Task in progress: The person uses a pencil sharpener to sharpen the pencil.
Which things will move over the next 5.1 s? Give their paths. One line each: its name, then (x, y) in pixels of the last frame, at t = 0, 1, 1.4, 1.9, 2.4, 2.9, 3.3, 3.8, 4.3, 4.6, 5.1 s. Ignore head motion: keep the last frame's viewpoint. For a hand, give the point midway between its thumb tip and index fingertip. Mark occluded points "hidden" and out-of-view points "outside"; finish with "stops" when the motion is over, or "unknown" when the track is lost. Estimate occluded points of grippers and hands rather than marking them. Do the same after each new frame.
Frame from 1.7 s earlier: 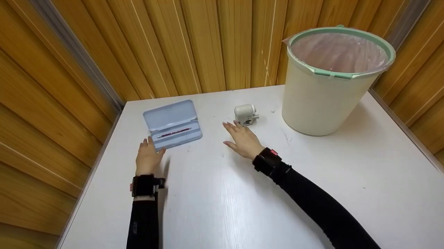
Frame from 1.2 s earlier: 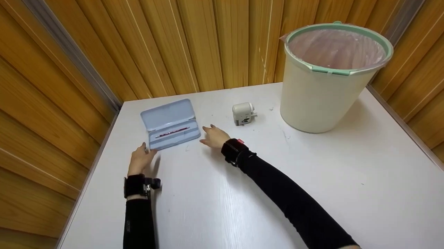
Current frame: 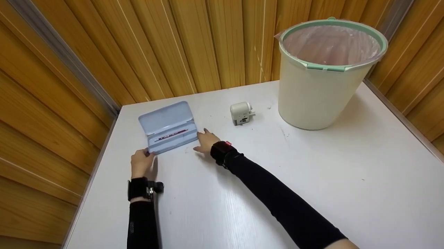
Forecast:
light blue pencil case: (169, 128) (175, 135) (181, 136) (191, 140) (205, 144) (213, 154) (214, 158) stops
red pencil: (171, 136) (177, 143) (183, 144) (193, 147) (206, 151) (213, 161) (214, 166) (215, 166) (216, 166) (216, 167) (213, 162)
left hand: (156, 154) (156, 156) (161, 157) (170, 160) (181, 162) (187, 172) (189, 179) (204, 165) (212, 169) (213, 170) (208, 167)
right hand: (199, 143) (209, 143) (215, 140) (227, 147) (240, 156) (248, 169) (250, 174) stops

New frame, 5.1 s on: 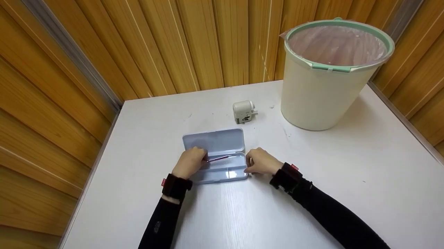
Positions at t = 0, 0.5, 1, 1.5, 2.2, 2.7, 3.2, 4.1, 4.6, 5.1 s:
red pencil: (214, 160) (212, 152) (211, 152) (211, 152) (212, 152) (213, 153) (214, 153) (216, 154) (218, 155) (226, 155)
white hand-crank pencil sharpener: (243, 111) (243, 111) (243, 111) (243, 111) (241, 112) (242, 112) (251, 117) (274, 147) (276, 155) (276, 155)
left hand: (209, 164) (207, 158) (205, 156) (206, 157) (207, 157) (208, 158) (208, 158) (211, 159) (212, 159) (221, 158)
right hand: (251, 173) (251, 173) (255, 145) (250, 114) (246, 109) (246, 110) (254, 116) (279, 146) (283, 155) (283, 155)

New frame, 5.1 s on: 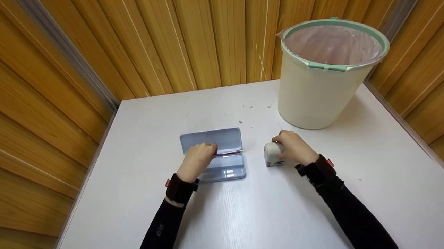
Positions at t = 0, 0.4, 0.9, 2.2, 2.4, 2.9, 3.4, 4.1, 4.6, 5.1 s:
red pencil: (223, 154) (235, 156) (246, 154) (253, 151) (257, 152) (260, 151) (259, 152) (238, 153) (247, 152) (247, 152)
white hand-crank pencil sharpener: (273, 154) (273, 154) (273, 154) (273, 154) (273, 154) (273, 154) (273, 154) (279, 153) (285, 152) (285, 152)
left hand: (219, 157) (230, 158) (239, 156) (247, 155) (251, 154) (253, 153) (257, 156) (275, 152) (283, 153) (281, 153)
right hand: (280, 154) (281, 154) (281, 154) (280, 154) (280, 154) (280, 154) (280, 154) (285, 149) (293, 154) (294, 157)

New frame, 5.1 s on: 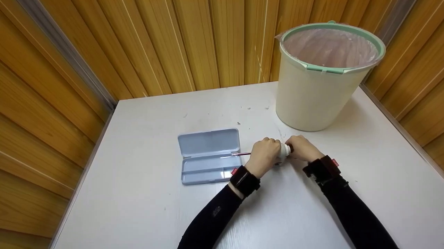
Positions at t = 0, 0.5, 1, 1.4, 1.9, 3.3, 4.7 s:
right hand: (291, 158) (292, 157) (291, 159) (292, 161) (292, 163) (295, 169) (297, 151)

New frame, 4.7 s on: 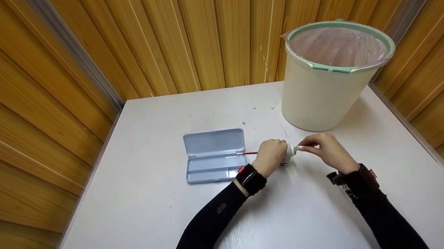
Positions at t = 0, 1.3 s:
right hand: (303, 152) (296, 141)

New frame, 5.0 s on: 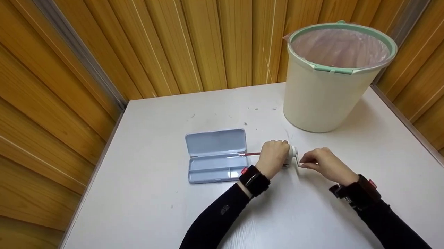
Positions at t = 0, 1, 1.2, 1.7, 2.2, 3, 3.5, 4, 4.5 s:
right hand: (304, 169) (306, 149) (306, 149) (304, 146) (304, 143) (300, 139) (298, 144) (298, 148) (300, 155)

